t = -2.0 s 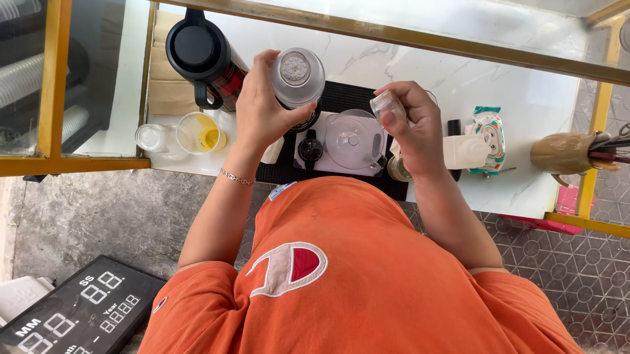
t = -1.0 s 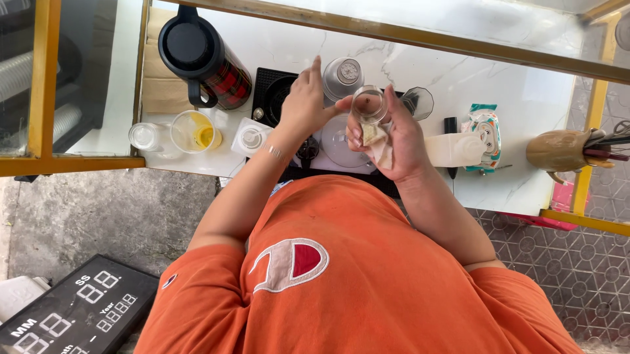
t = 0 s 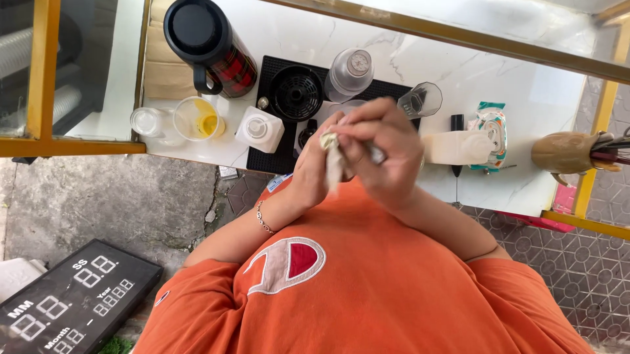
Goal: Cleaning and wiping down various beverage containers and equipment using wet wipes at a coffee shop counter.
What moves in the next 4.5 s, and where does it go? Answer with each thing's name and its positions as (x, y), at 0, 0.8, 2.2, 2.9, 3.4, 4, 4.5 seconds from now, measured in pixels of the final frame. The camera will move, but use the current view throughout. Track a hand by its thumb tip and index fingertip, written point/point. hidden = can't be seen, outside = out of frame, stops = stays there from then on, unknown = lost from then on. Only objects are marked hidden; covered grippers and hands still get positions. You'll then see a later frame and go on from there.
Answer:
small clear shaker cap: (327, 114) (338, 117) (338, 126) (354, 159) (331, 158) (345, 143) (359, 161)
stained crumpled wet wipe: (333, 157) (365, 116) (361, 153) (351, 158) (372, 144) (343, 143) (400, 166)
left hand: (332, 139)/(349, 133) (316, 101)/(337, 110) (319, 140)/(346, 102) (356, 173)/(367, 124) (324, 115)/(359, 143) (354, 168)/(345, 118) (374, 183)/(362, 141)
right hand: (337, 145)/(331, 136) (367, 107)/(368, 105) (360, 143)/(340, 124) (362, 166)/(346, 163) (344, 148)/(326, 150) (373, 152)/(349, 131) (378, 170)/(361, 176)

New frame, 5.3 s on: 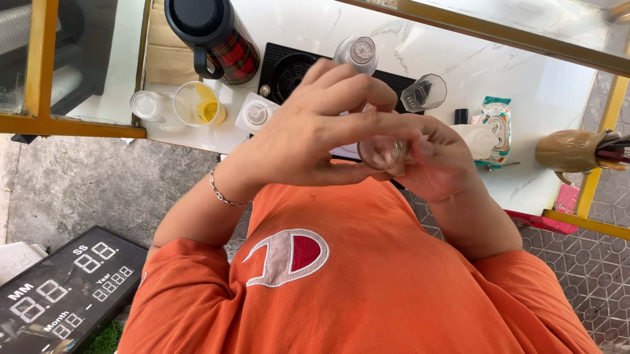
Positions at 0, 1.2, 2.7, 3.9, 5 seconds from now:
small clear shaker cap: (382, 149) (392, 136) (408, 143) (392, 127) (396, 139)
stained crumpled wet wipe: (396, 152) (420, 164) (419, 163) (415, 159) (418, 175)
left hand: (377, 163)/(415, 121) (388, 158)/(404, 118) (410, 166)/(419, 121) (386, 150)/(398, 103) (390, 158)/(400, 119)
right hand: (419, 140)/(397, 152) (428, 140)/(400, 140) (462, 146)/(405, 145) (425, 120)/(392, 125) (417, 136)/(392, 135)

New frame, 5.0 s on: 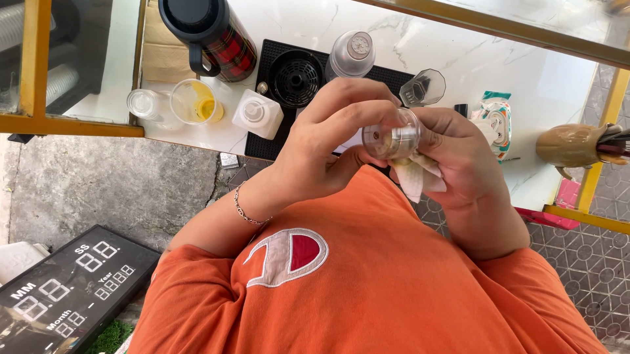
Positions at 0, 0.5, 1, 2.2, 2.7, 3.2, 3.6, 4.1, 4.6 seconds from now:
small clear shaker cap: (392, 135) (384, 131) (381, 129) (384, 122) (380, 133) (372, 117) (367, 124) (374, 111) (369, 125)
stained crumpled wet wipe: (415, 171) (411, 166) (395, 163) (398, 149) (402, 163) (386, 146) (389, 151) (394, 143) (383, 155)
left hand: (386, 154)/(396, 115) (381, 151)/(389, 113) (384, 151)/(381, 100) (368, 177)/(378, 87) (372, 148)/(387, 113) (363, 168)/(362, 83) (363, 147)/(366, 97) (361, 122)/(377, 107) (366, 153)/(367, 87)
right hand: (414, 132)/(389, 130) (406, 126)/(382, 125) (411, 130)/(382, 119) (377, 155)/(387, 137) (390, 175)/(377, 139) (365, 150)/(372, 134) (374, 161)/(363, 138) (383, 155)/(372, 124) (370, 158)/(368, 141)

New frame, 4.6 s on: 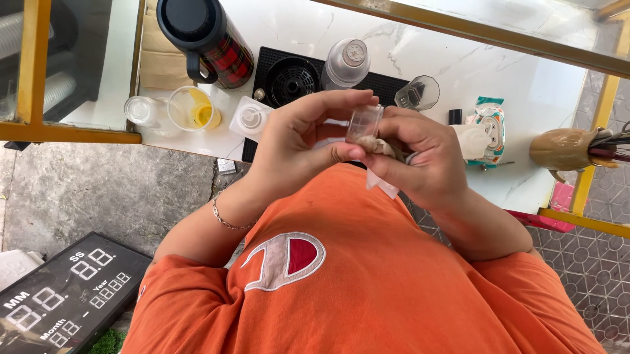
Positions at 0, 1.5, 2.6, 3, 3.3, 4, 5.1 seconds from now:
frosted shaker strainer lid: (350, 57) (350, 57) (350, 57) (348, 55) (355, 57) (370, 66) (372, 190)
clear shaker cup body: (338, 78) (338, 78) (338, 78) (338, 78) (338, 78) (371, 83) (397, 194)
stained crumpled wet wipe: (379, 155) (408, 163) (461, 115) (407, 104) (379, 85) hidden hidden
left hand: (362, 153)/(362, 88) (368, 151)/(365, 141) unknown
right hand: (366, 159)/(365, 142) (402, 135)/(380, 138) (489, 99)/(473, 79) (423, 84)/(414, 74) (353, 102)/(382, 47) (347, 79)/(371, 42) (358, 216)/(374, 163)

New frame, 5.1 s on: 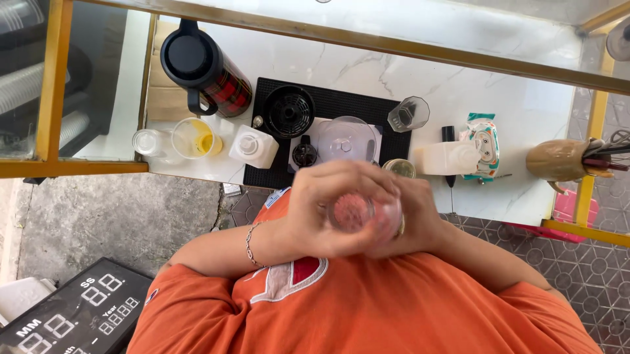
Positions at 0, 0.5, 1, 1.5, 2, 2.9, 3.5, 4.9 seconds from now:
frosted shaker strainer lid: (360, 213) (356, 172) (353, 126) (334, 117) (345, 127) (353, 119) (358, 131) (356, 141)
clear shaker cup body: (386, 216) (451, 45) (423, 17) (423, 23) stops
stained crumpled wet wipe: hidden hidden hidden (336, 137) (341, 153) (350, 131) (360, 119) (362, 131)
left hand: (385, 216)/(385, 196) (376, 167)/(373, 148) (335, 98)/(357, 102) (288, 119)/(351, 107) (283, 134)/(355, 118) (346, 100)/(375, 112) (331, 100)/(370, 120) (332, 108)/(351, 104)
right hand: (354, 238)/(367, 187) (423, 44)/(479, 8) outside (343, 136)/(345, 129) (335, 147)/(348, 145) (349, 138)/(354, 128) (353, 138)/(362, 101) (370, 106)/(371, 106)

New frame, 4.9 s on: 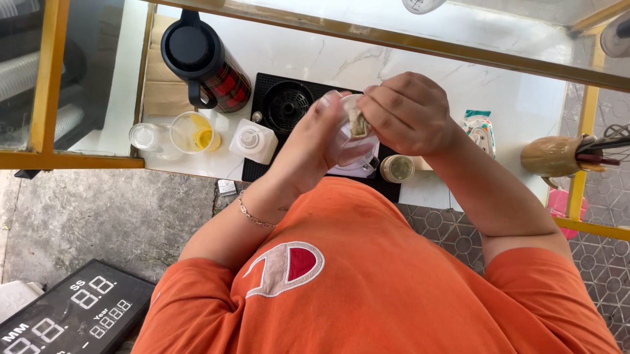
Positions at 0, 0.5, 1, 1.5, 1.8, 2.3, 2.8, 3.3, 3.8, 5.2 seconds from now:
frosted shaker strainer lid: (351, 131) (349, 139) (356, 138) (344, 147) (350, 153) (344, 134) (337, 136) (345, 145) (332, 140) (333, 146)
stained crumpled wet wipe: (357, 121) (379, 107) (375, 116) (372, 125) (377, 119) (379, 105) (369, 100) (344, 189) (357, 115) (328, 153)
left hand: (327, 97)/(345, 94) (359, 151)/(324, 108) (361, 170)/(337, 118) (325, 113)/(337, 125) (320, 137)/(338, 128) (290, 101)/(347, 95) (311, 106)/(329, 115) (313, 143)/(337, 116) (316, 89)/(336, 122) (316, 110)/(339, 113)
right hand: (366, 95)/(366, 96) (355, 127)/(356, 106) (357, 133)/(361, 106) (372, 115)/(367, 111) (353, 129)/(361, 132) (365, 110)/(367, 123) (362, 104)/(366, 124) (331, 156)/(352, 158) (356, 110)/(373, 138) (333, 145)/(338, 149)

